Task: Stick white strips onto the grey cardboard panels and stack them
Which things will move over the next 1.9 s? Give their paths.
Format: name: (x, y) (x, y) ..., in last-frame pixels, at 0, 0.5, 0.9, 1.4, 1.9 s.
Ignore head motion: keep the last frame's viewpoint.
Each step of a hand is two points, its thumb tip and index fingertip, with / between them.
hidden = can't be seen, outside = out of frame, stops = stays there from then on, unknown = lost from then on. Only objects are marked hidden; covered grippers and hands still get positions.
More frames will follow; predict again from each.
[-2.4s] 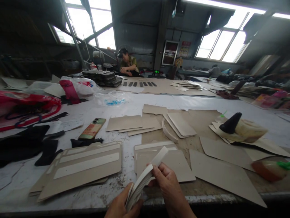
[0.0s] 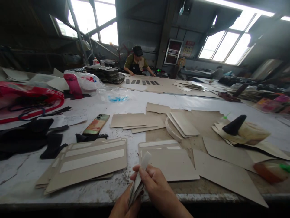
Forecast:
bundle of white strips: (135, 193) (127, 187) (122, 183) (117, 179) (121, 173)
white strip: (141, 171) (153, 174) (170, 158) (153, 150) (158, 148)
right hand: (140, 165)/(133, 171) (163, 152)/(155, 156) (172, 159)/(174, 169) (155, 150)/(158, 156) (152, 149)/(154, 154)

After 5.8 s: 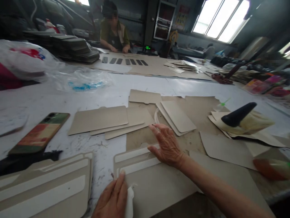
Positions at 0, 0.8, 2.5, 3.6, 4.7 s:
bundle of white strips: (130, 201) (104, 211) outside hidden outside
white strip: (143, 165) (150, 162) stops
white strip: hidden hidden hidden (133, 207) (145, 184)
left hand: (115, 203)/(126, 184) (100, 210)/(112, 187) outside unknown
right hand: (147, 148)/(149, 128) (123, 160)/(120, 146) outside (141, 200)/(150, 209) (145, 180)/(152, 183)

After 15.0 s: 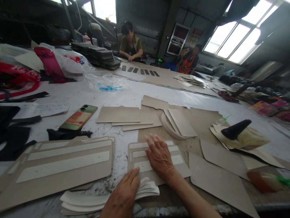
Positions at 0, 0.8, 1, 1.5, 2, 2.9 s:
bundle of white strips: (106, 199) (118, 200) (110, 217) (98, 200) (86, 184) hidden
white strip: (147, 153) (159, 156) (164, 150) (155, 153) (146, 149) (149, 140)
white strip: (158, 163) (164, 175) (172, 187) outside (161, 206) (159, 157)
grey cardboard panels: (158, 163) (160, 170) (163, 170) (154, 181) (144, 179) (147, 159)
left hand: (129, 187)/(141, 177) (130, 167)/(129, 165) (129, 171)/(122, 183) unknown
right hand: (151, 149)/(150, 138) (185, 157)/(185, 158) (197, 161)/(195, 158) (206, 178)/(193, 165) (195, 178)/(187, 170) (179, 154)/(172, 147)

